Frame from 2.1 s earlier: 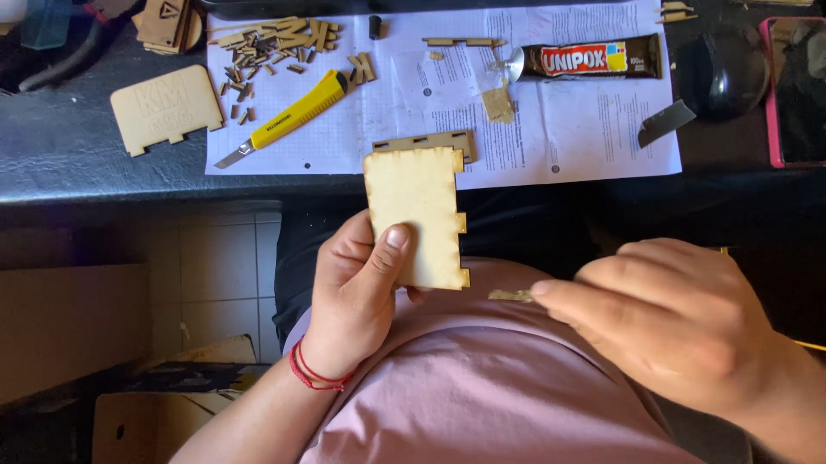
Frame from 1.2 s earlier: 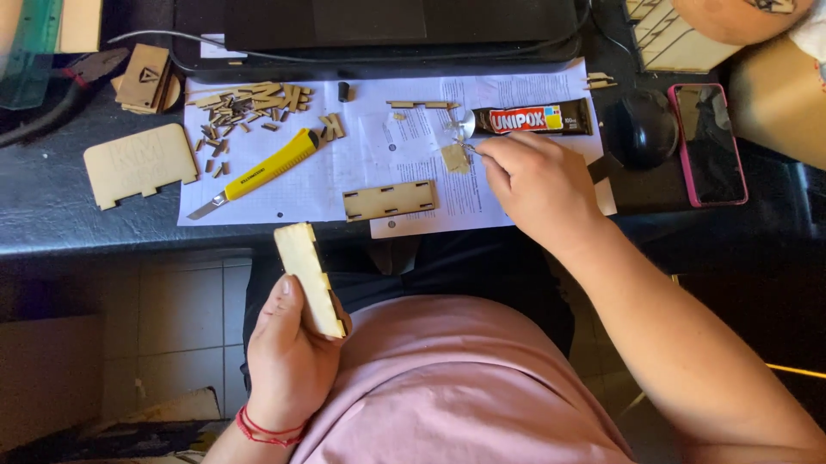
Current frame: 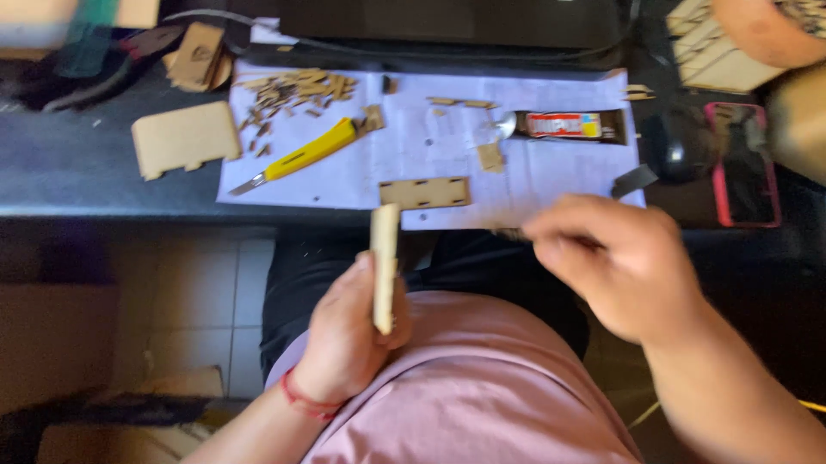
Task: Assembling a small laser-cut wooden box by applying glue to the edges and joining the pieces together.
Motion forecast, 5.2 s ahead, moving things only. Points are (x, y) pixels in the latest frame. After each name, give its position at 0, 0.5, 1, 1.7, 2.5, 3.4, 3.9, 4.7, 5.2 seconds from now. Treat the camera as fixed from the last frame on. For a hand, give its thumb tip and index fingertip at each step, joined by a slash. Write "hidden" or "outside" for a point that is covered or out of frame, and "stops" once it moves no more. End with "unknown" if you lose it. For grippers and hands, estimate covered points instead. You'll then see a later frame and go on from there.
tabbed wooden panel with scorched edges: (386, 268) (425, 281) (422, 286) (425, 301) (422, 303) (409, 312) (404, 308) (384, 295) (384, 298)
thin wooden glue applicator stick: (519, 233) (478, 261) (472, 272) (476, 317) (478, 309) (505, 301) (453, 337) (500, 140) (493, 143)
left hand: (370, 253)/(384, 294) (404, 261)/(418, 301) (400, 263)/(416, 308) (406, 277)/(418, 316) (409, 279)/(419, 319) (410, 282)/(409, 325) (398, 282)/(407, 326) (375, 264)/(389, 311) (375, 267)/(389, 313)
right hand: (541, 244)/(532, 231) (502, 261)/(497, 255) (503, 271)/(490, 265) (504, 320)/(480, 306) (507, 322)/(501, 302) (540, 314)/(532, 290) (485, 345)/(479, 325) (520, 153)/(528, 176) (509, 154)/(508, 167)

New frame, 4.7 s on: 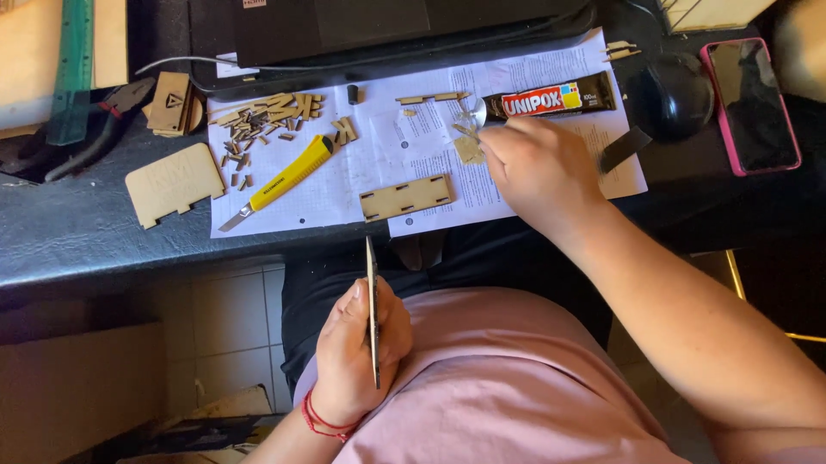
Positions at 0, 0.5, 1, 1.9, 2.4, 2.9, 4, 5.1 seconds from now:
tabbed wooden panel with scorched edges: (373, 312) (375, 314) (375, 312) (374, 311) (374, 301) (393, 286) (395, 284) (400, 281)
thin wooden glue applicator stick: (472, 133) (468, 136) (476, 147) (478, 141) (510, 161) (442, 355) (414, 341) (416, 342)
left hand: (359, 283)/(381, 326) (361, 285)/(382, 328) (362, 285)/(383, 324) (362, 285)/(383, 324) (362, 273)/(386, 312) (375, 259)/(393, 303) (371, 264)/(384, 304) (375, 264)/(391, 297)
right hand: (495, 142)/(508, 164) (485, 145)/(488, 158) (491, 145)/(477, 144) (489, 146)/(485, 151) (523, 157)/(499, 164) (476, 356)/(452, 334) (451, 335)/(430, 325) (450, 349)/(428, 328)

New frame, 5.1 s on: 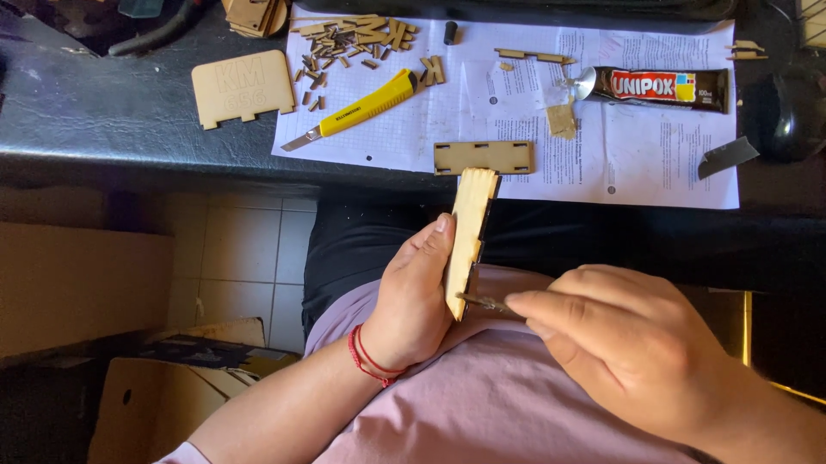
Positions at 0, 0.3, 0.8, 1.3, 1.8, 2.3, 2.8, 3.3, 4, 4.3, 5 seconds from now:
tabbed wooden panel with scorched edges: (471, 242) (473, 237) (470, 236) (471, 242) (473, 216) (476, 225) (482, 248) (485, 242) (479, 250) (452, 210) (428, 163)
thin wooden glue applicator stick: (498, 305) (512, 285) (543, 257) (502, 309) (550, 314) (567, 289) (535, 298) (579, 248) (674, 228) (653, 162) (665, 146)
left hand: (447, 219)/(458, 257) (447, 216)/(471, 248) (441, 217)/(464, 254) (442, 221)/(453, 261) (447, 213)/(473, 260) (451, 221)/(478, 250) (457, 227)/(476, 266) (460, 227)/(482, 264) (447, 230)/(477, 255) (423, 213)/(438, 227) (421, 194)/(393, 203)
right hand: (533, 321)/(518, 294) (546, 283)/(526, 271) (594, 246)/(578, 247) (538, 323)/(525, 296) (582, 309)/(575, 294) (600, 274)/(596, 274) (563, 292)/(554, 279) (611, 240)/(611, 236) (705, 233)/(694, 225) (657, 163)/(649, 162) (597, 194)/(603, 194)

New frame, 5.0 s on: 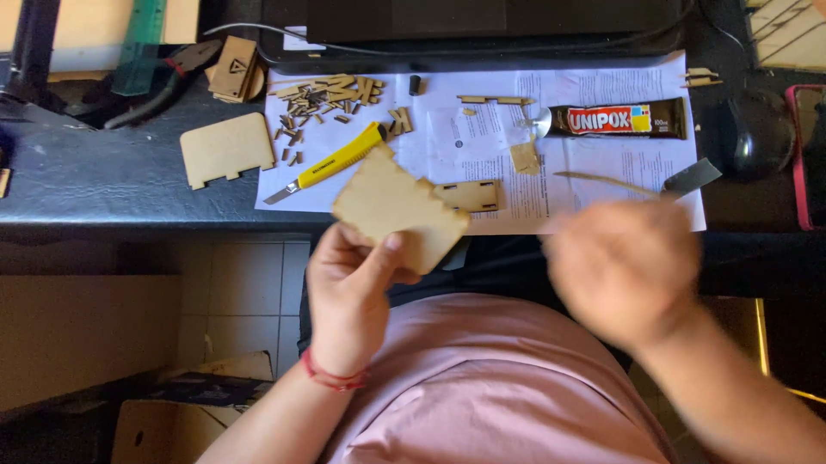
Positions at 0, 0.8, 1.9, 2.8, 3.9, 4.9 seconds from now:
tabbed wooden panel with scorched edges: (399, 211) (463, 195) (456, 201) (456, 201) (445, 205) (444, 202)
left hand: (393, 241)/(369, 250) (426, 202)/(433, 151) (431, 197)/(440, 186) (431, 199)/(438, 185) (429, 200)/(431, 194) (432, 200)/(438, 192)
right hand: (555, 234)/(562, 233) (511, 182)/(511, 176) (500, 197)/(471, 179) (497, 196)/(468, 178) (490, 207)/(496, 211) (497, 205)/(489, 213)

